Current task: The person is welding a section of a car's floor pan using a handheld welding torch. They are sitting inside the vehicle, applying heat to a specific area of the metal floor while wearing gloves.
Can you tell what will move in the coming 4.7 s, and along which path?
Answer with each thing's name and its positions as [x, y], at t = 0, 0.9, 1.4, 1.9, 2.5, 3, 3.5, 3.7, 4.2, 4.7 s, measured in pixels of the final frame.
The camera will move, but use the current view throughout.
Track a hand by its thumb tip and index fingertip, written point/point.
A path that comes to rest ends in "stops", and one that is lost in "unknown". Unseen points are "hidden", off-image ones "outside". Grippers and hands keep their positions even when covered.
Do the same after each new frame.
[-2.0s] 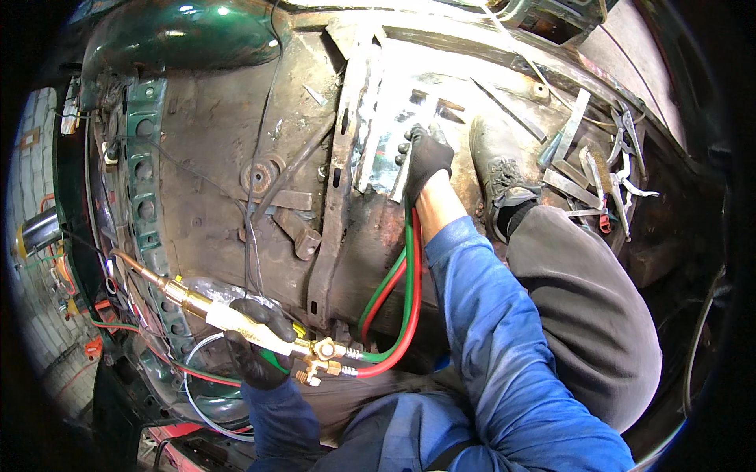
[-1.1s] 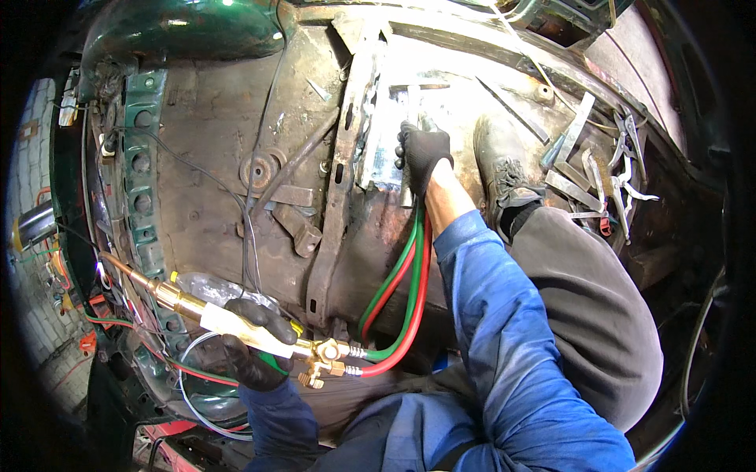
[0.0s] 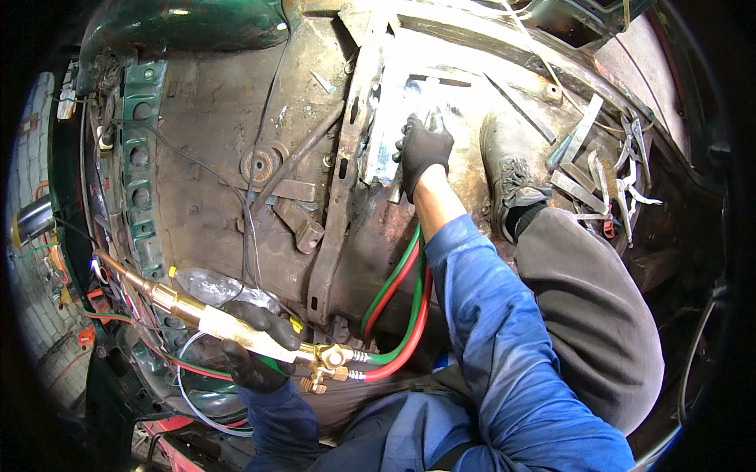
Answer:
brass welding torch with hoses: [228, 326] [232, 319] [234, 320] [233, 322] [229, 325] [208, 330] [230, 331] [234, 317] [240, 320] [249, 318]
hammer with rebar handle: [418, 125] [409, 125] [426, 122] [440, 98] [446, 100] [482, 43] [491, 111] [494, 119] stops
green lighter: [270, 363] [275, 359] [276, 358] [275, 358] [271, 364] [255, 377] [276, 372] [287, 365] [293, 366] [304, 366]
left hand: [220, 343]/[246, 320] [226, 338]/[253, 316] [223, 338]/[257, 316] [238, 348]/[269, 314] [240, 354]/[275, 324] [217, 355]/[259, 324] [219, 353]/[254, 325] [216, 336]/[257, 309] [221, 340]/[263, 313] [225, 335]/[270, 308]
right hand: [409, 118]/[425, 107] [401, 117]/[403, 113] [420, 112]/[426, 110] [427, 104]/[439, 93] [438, 93]/[438, 99] [504, 55]/[504, 52] [505, 119]/[505, 112] [508, 125]/[504, 114] stops

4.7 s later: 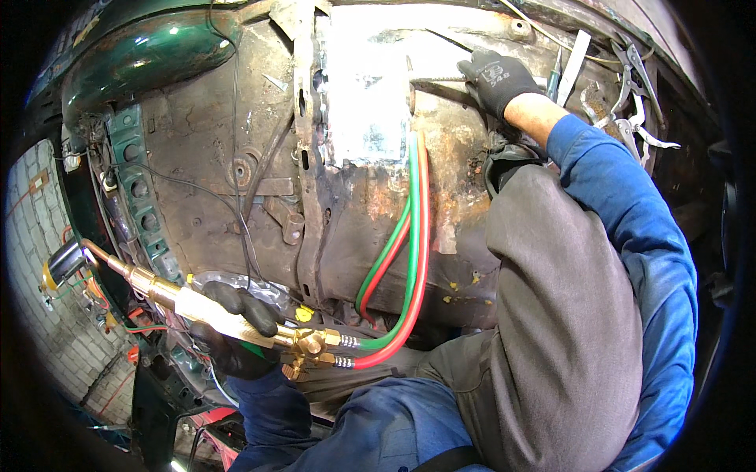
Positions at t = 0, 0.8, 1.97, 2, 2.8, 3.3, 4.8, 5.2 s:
brass welding torch with hoses: [204, 310] [209, 309] [213, 327] [213, 327] [217, 320] [217, 321] [228, 296] [224, 291]
hammer with rebar handle: [463, 79] [463, 80] [381, 102] [382, 101] [383, 102] [379, 105] [433, 64] [455, 91]
green lighter: [253, 349] [258, 349] [261, 361] [261, 361] [267, 357] [266, 358] [269, 338] [257, 332]
left hand: [187, 325]/[221, 301] [192, 323]/[227, 301] [203, 349]/[240, 319] [203, 351]/[240, 320] [204, 342]/[239, 311] [207, 341]/[244, 310] [217, 317]/[260, 292] [217, 313]/[262, 287]
right hand: [478, 76]/[470, 70] [476, 79]/[470, 67] [394, 103]/[382, 98] [396, 104]/[383, 98] [397, 103]/[379, 96] [397, 114]/[382, 105] [440, 69]/[443, 49] [460, 101]/[467, 87]

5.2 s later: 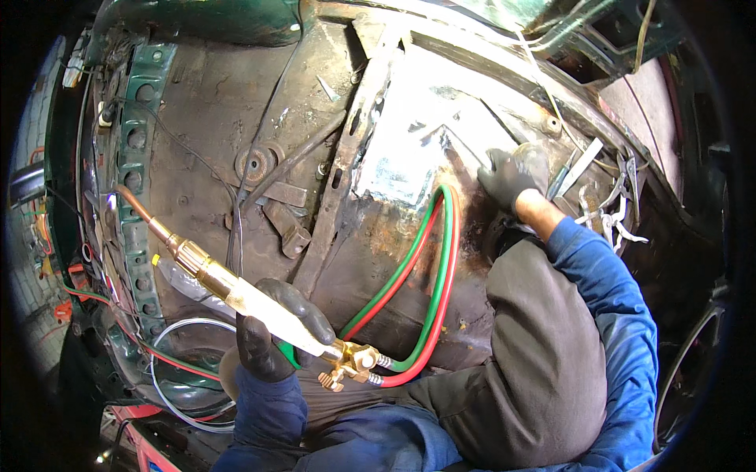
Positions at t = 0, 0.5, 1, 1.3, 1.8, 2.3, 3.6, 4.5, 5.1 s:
brass welding torch with hoses: [250, 300] [247, 292] [271, 275] [255, 302] [244, 296] [249, 296] [258, 291] [294, 219] [418, 164]
hammer with rebar handle: [478, 159] [472, 171] [484, 169] [473, 170] [457, 96] [438, 89] [443, 97] [506, 167] [506, 167]
green lighter: [287, 353] [289, 350] [317, 343] [299, 362] [278, 351] [281, 349] [290, 347] [321, 292] [422, 263]
left hand: [245, 326]/[291, 303] [233, 314]/[288, 286] [227, 292]/[301, 264] [231, 319]/[286, 291] [235, 318]/[284, 295] [242, 319]/[293, 296] [251, 315]/[300, 290] [232, 214]/[316, 179] [424, 172]/[455, 176]
right hand: [482, 169]/[488, 158] [457, 188]/[456, 167] [477, 178]/[479, 163] [472, 175]/[477, 164] [461, 107]/[466, 90] [438, 95]/[439, 76] [447, 109]/[447, 90] [495, 258]/[426, 215] [522, 225]/[492, 207]

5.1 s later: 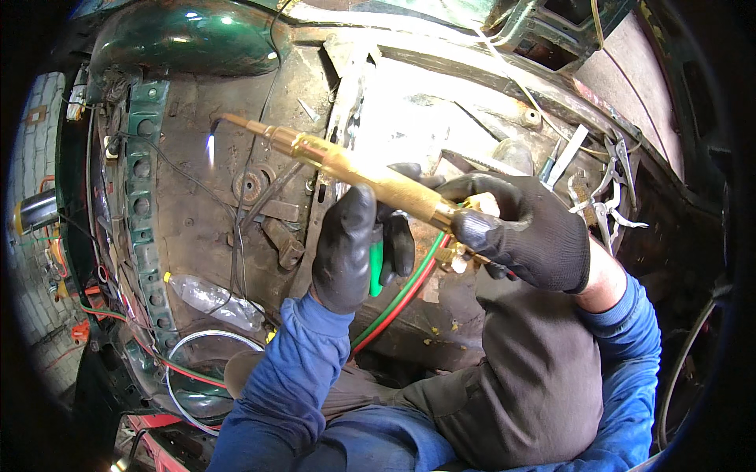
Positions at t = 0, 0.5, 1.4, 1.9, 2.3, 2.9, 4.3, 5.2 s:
brass welding torch with hoses: [360, 177] [479, 113] [269, 221] [258, 295] [241, 291] [239, 310] [253, 293] [256, 295]
hammer with rebar handle: [484, 166] [484, 166] [489, 167] [473, 157] [435, 98] [389, 144] stops
green lighter: [376, 265] [338, 271] [281, 278] [278, 346] [266, 352] [261, 352] [271, 336] [272, 338]
left hand: [362, 184]/[410, 182] [418, 211]/[427, 217] [244, 211]/[289, 206] [256, 307]/[290, 294] [237, 304]/[275, 292] [229, 322]/[268, 307] [248, 307]/[285, 296] [248, 308]/[287, 298]
right hand: [448, 224]/[442, 209] [548, 174]/[536, 167] [504, 177]/[511, 159] [481, 168]/[495, 157] [436, 106]/[454, 118] [385, 137]/[387, 141] [379, 141]/[383, 145] [401, 137]/[395, 146]

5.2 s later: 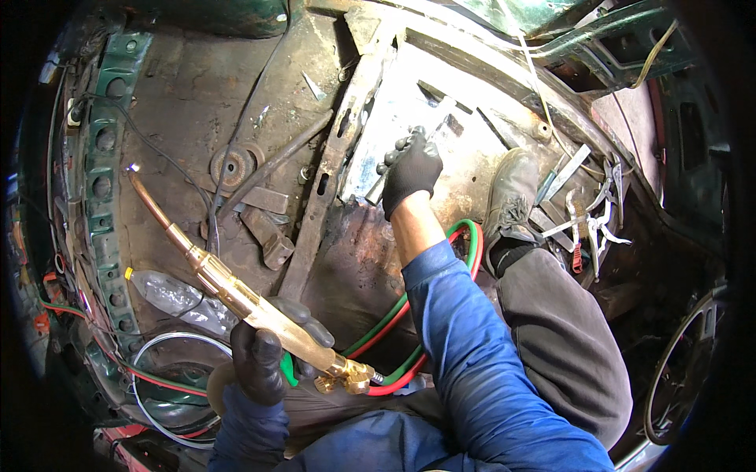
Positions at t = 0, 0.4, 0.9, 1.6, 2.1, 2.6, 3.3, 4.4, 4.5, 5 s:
brass welding torch with hoses: [262, 315] [260, 313] [266, 316] [265, 313] [273, 315] [279, 288] [240, 416] [296, 223] [269, 202] [296, 183]
hammer with rebar handle: [419, 139] [412, 134] [409, 138] [401, 139] [421, 144] [448, 189] stops
green lighter: [288, 369] [286, 367] [289, 370] [291, 368] [296, 369] [303, 398] [301, 432] hidden hidden hidden
left hand: [260, 337]/[297, 314] [258, 335]/[296, 313] [266, 336]/[303, 315] [268, 335]/[302, 315] [278, 333]/[308, 313] [293, 330]/[326, 321] [219, 407]/[308, 415] outside outside outside
right hand: [420, 130]/[412, 140] [407, 129]/[399, 136] [402, 136]/[399, 144] [389, 133]/[388, 140] [414, 136]/[409, 144] [452, 97]/[451, 94] outside/[344, 435] [608, 439]/[532, 232] [603, 430]/[531, 225] [558, 321]/[496, 221]

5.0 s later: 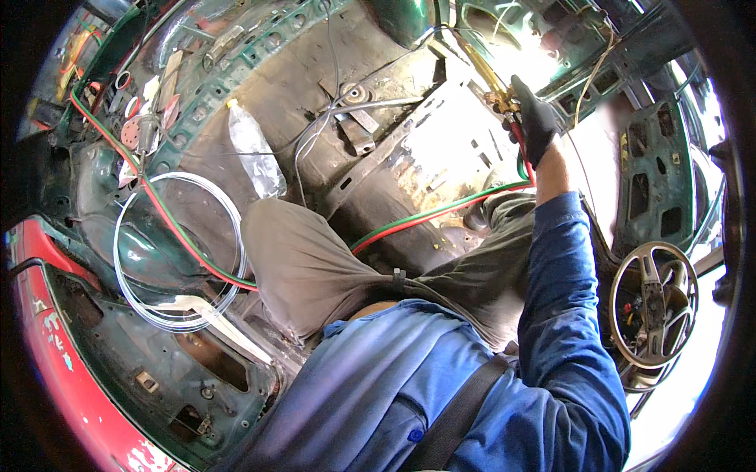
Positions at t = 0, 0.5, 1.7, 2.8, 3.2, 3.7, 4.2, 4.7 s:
brass welding torch with hoses: [481, 65] [509, 79] [503, 89] [517, 124] [519, 124] [525, 122] [526, 121] [511, 122]
green lighter: hidden hidden hidden [437, 145] [442, 160] [441, 168] hidden hidden
thin bent welding wire: [313, 136] [313, 136] [314, 130] [426, 169] [433, 178] [432, 177] [430, 169] [434, 154]
left hand: [261, 235]/[259, 223] [170, 278]/[174, 263] [329, 136]/[320, 135] [450, 121]/[453, 127] [459, 134]/[459, 142] [459, 139]/[456, 139] [456, 129]/[454, 129] [453, 118]/[453, 120]
right hand: [515, 78]/[504, 95] [560, 106]/[543, 117] [534, 144]/[535, 118] [536, 149]/[529, 153] [542, 149]/[535, 153] [551, 149]/[542, 151] [552, 151]/[544, 153] [533, 145]/[527, 149]

